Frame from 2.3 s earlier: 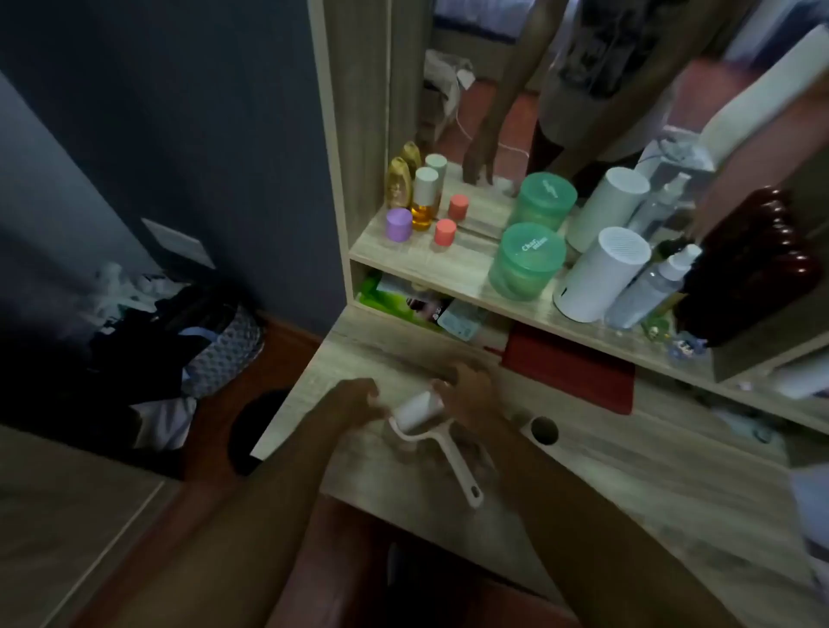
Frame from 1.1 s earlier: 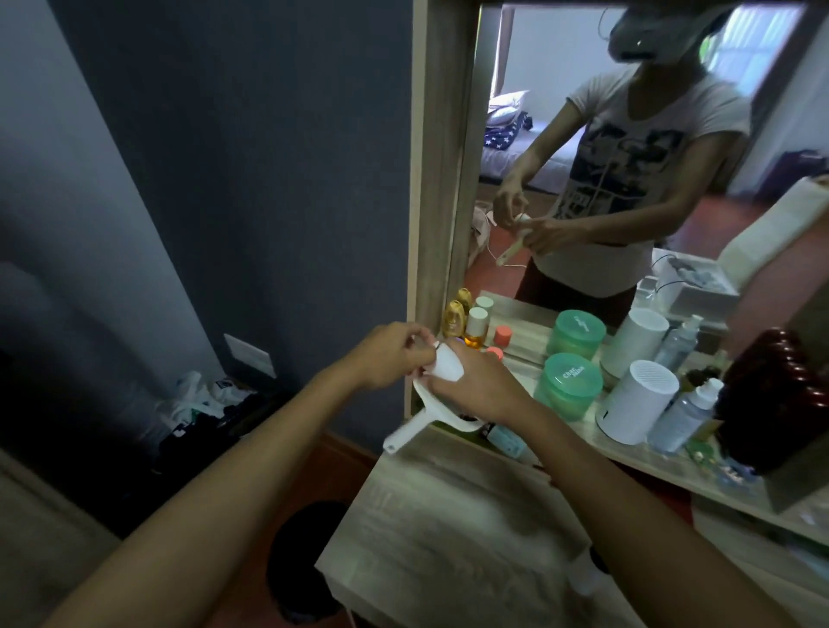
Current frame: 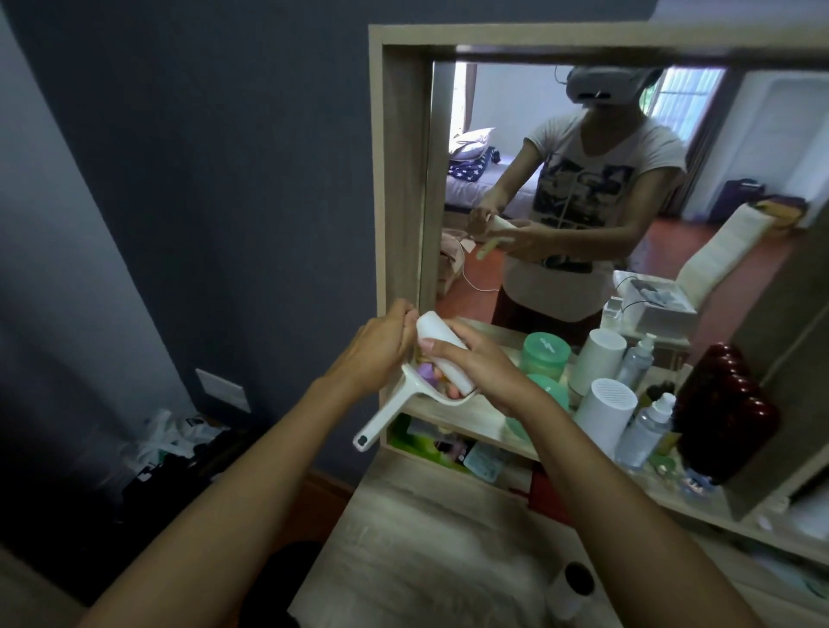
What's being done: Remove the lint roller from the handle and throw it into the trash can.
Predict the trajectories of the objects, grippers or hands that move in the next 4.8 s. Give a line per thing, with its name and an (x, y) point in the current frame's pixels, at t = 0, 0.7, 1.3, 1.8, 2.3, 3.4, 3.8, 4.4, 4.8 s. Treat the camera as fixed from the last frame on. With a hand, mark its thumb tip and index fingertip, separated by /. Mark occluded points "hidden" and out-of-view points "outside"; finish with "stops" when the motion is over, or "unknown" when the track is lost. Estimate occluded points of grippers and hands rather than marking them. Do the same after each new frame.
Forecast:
white Y-shaped lint roller handle: (412, 386) (415, 378) (429, 387) (444, 398) (407, 431) (444, 499) stops
white lint roll: (444, 347) (443, 338) (443, 340) (449, 345) (502, 326) (470, 422) (432, 444) (435, 452) (425, 466)
left hand: (417, 311)/(416, 326) (420, 302)/(426, 338) (423, 315)/(424, 340) (428, 322)/(425, 342) (385, 384)/(381, 393) (431, 446)/(465, 451) (418, 459)/(438, 458) (406, 459)/(432, 462) (400, 468)/(420, 477)
right hand: (421, 342)/(421, 329) (420, 347)/(434, 313) (426, 362)/(426, 320) (442, 376)/(434, 331) (479, 320)/(481, 319) (463, 394)/(479, 393) (415, 430)/(448, 408) (423, 447)/(457, 423) (434, 430)/(437, 438)

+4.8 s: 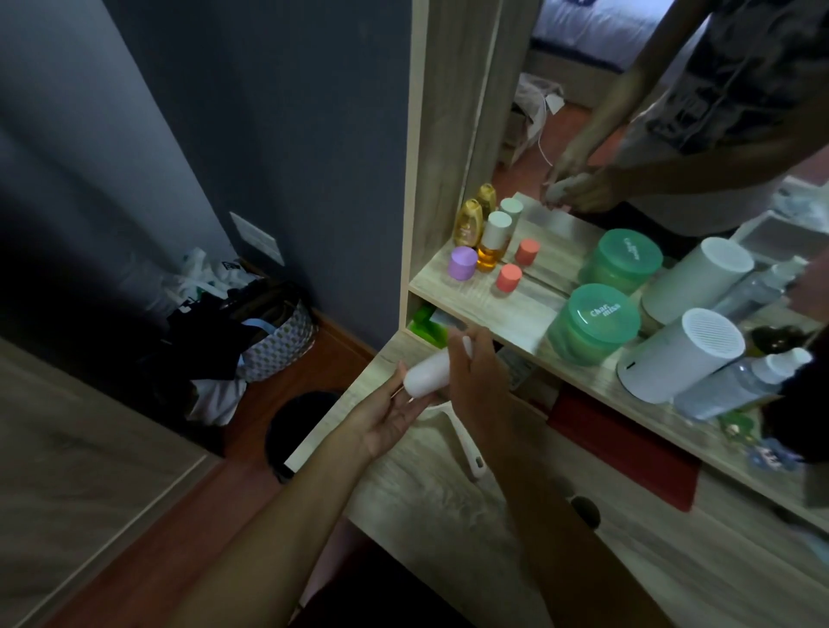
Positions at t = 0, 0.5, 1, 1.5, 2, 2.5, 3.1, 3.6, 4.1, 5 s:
white lint roll: (437, 369) (435, 369) (454, 372) (439, 368) (412, 356) (431, 370) (401, 375) (356, 370) (176, 335) (274, 412)
left hand: (409, 365)/(431, 377) (403, 366)/(419, 374) (384, 414)/(390, 417) (380, 386)/(380, 391) (380, 323)/(384, 347) (404, 324)/(399, 345) (370, 334)/(371, 353) (334, 355)/(335, 360) (214, 344)/(225, 341) unknown
right hand: (454, 333)/(457, 341) (464, 333)/(461, 340) (489, 344)/(479, 355) (476, 349)/(470, 352) (440, 341)/(435, 344) (454, 363)/(446, 359) (420, 448)/(417, 433) (421, 428)/(422, 417) (306, 366)/(330, 349) (275, 445)/(296, 435)

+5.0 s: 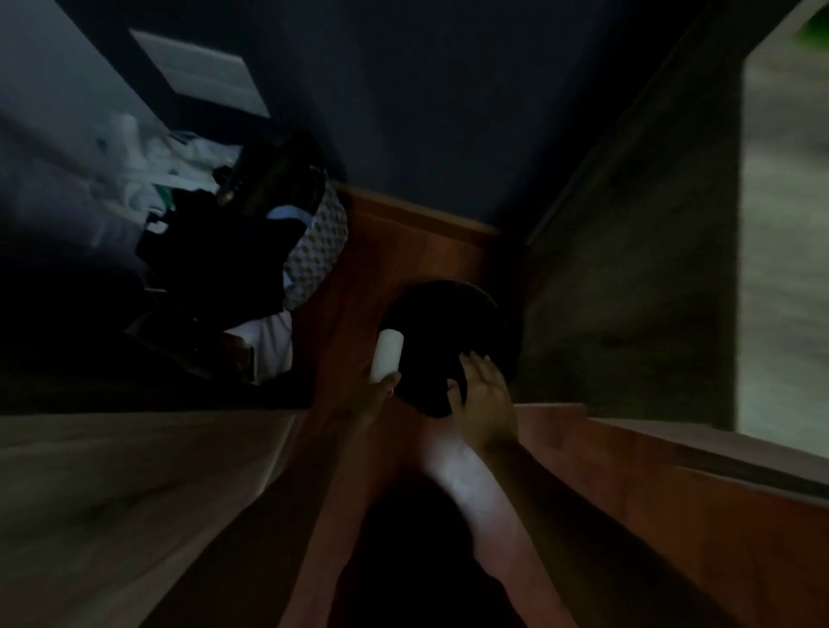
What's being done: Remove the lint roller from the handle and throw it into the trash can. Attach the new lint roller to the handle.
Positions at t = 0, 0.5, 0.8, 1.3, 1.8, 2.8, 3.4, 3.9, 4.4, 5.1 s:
white lint roll: (460, 332) (428, 345) (427, 346) (444, 368) (444, 368) hidden hidden hidden hidden hidden
right hand: (451, 378)/(463, 353) (461, 372)/(469, 352) (458, 373)/(466, 341) (459, 384)/(472, 351) (456, 237)/(528, 81) outside outside unknown

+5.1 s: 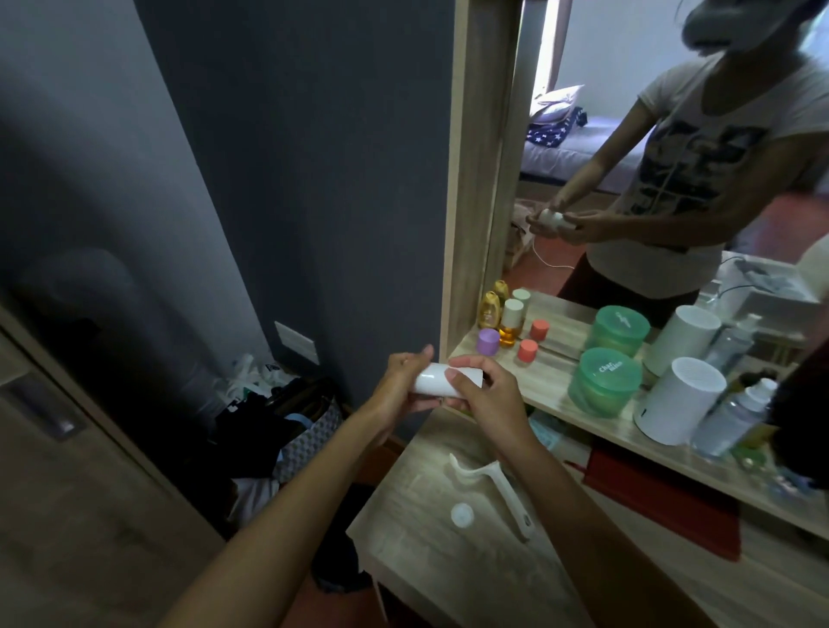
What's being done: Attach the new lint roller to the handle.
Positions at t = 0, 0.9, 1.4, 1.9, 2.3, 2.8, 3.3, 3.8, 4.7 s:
white Y-shaped lint roller handle: (494, 471) (494, 471) (494, 471) (494, 471) (494, 471) (494, 471) (489, 472) (465, 395) (509, 373)
white lint roll: (447, 381) (411, 396) (426, 382) (438, 377) (440, 381) (427, 392) (399, 402) (416, 387) (465, 366)
small round white end cap: (414, 379) (374, 403) hidden hidden hidden hidden (396, 439) (416, 425) (455, 402)
small round white end cap: (462, 515) (452, 497) (465, 366) (466, 356) (457, 352) (436, 363) (402, 371) (420, 353) (468, 324)
left hand: (426, 342)/(429, 361) (393, 373)/(396, 390) (402, 366)/(414, 387) (413, 362)/(433, 386) (423, 379)/(434, 374) (429, 381)/(444, 360) (388, 387)/(401, 377) (407, 361)/(430, 379) (454, 338)/(469, 335)
right hand: (453, 370)/(451, 363) (449, 490)/(453, 467) (456, 365)/(463, 359) (466, 358)/(464, 353) (464, 351)/(457, 346) (458, 357)/(460, 353) (483, 478)/(484, 480) (449, 400)/(458, 391) (497, 370)/(505, 363)

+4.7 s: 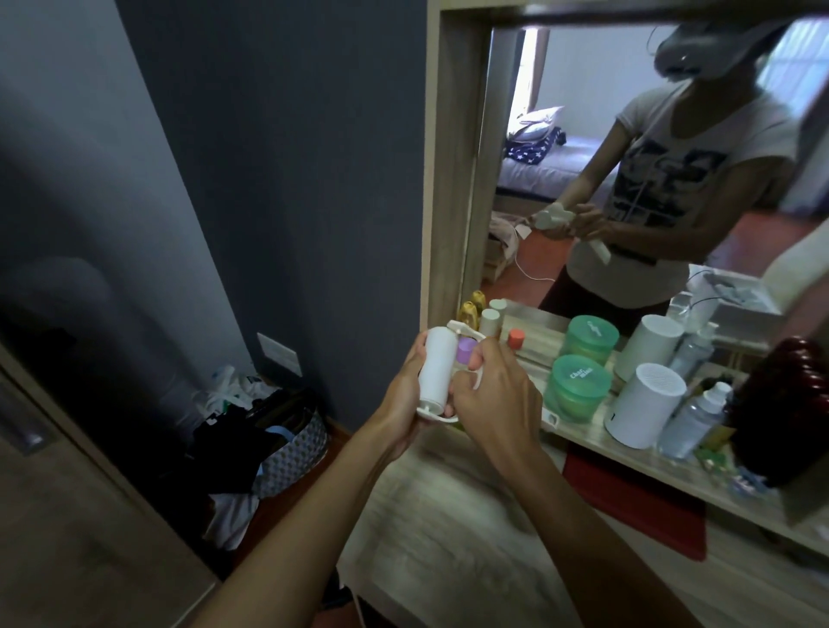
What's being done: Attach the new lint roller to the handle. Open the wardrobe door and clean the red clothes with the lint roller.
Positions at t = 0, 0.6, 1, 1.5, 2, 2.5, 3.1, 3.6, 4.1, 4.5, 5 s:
white Y-shaped lint roller handle: (478, 377) (482, 403) (488, 390) (462, 397) (388, 383) (299, 318) outside outside outside outside outside
white lint roll: (437, 370) (436, 382) (448, 374) (442, 379) (410, 362) (363, 291) (62, 289) outside outside outside outside
wooden sliding wardrobe door: (71, 524) (71, 524) (71, 524) (71, 524) (71, 524) (71, 524) (71, 524) (71, 524) outside outside outside
left hand: (428, 344)/(444, 342) (437, 350)/(449, 343) (449, 349)/(463, 333) (446, 353)/(444, 326) (416, 333)/(411, 299) (331, 261)/(327, 231) outside outside outside outside outside
right hand: (468, 375)/(475, 368) (462, 339)/(447, 342) (470, 323)/(458, 342) (457, 323)/(444, 347) (427, 312)/(412, 335) (369, 343)/(370, 348) (92, 331)/(108, 342) (5, 329)/(18, 345) (5, 337)/(30, 357) outside outside

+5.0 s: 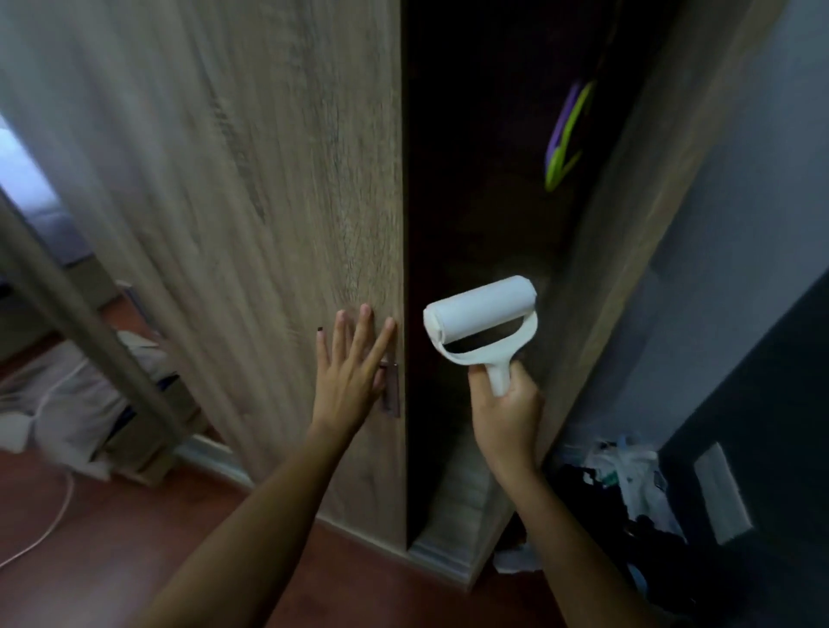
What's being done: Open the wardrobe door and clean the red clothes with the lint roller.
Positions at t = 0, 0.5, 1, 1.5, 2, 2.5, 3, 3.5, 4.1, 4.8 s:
white Y-shaped lint roller handle: (496, 357) (353, 256) (306, 232) (289, 234) (323, 217) (410, 173) (362, 137) (310, 258) (305, 309) (299, 326)
white lint roll: (481, 309) (336, 208) (280, 195) (264, 197) (300, 178) (393, 129) (339, 91) (286, 234) (285, 293) (281, 314)
wooden sliding wardrobe door: (253, 259) (81, 206) (13, 201) outside (17, 201) outside stops
red polo shirt on pink hanger: hidden (374, 234) (374, 234) (374, 234) (374, 234) (374, 234) (314, 230) (288, 194) (290, 211) (295, 206)
left hand: (384, 374)/(382, 316) (313, 285)/(256, 225) (230, 266)/(178, 214) (203, 268)/(151, 218) (190, 268)/(146, 219) (317, 221)/(307, 213) (196, 172)/(199, 177) (159, 142)/(141, 150) (145, 169)/(128, 163) (136, 150)/(108, 148)
right hand: (474, 366)/(480, 382) (339, 270)/(350, 262) (296, 246)/(302, 244) (278, 244)/(284, 242) (314, 229)/(316, 225) (400, 183)/(396, 188) (352, 150)/(351, 157) (306, 271)/(302, 266) (308, 316)/(308, 315) (304, 339)/(305, 327)

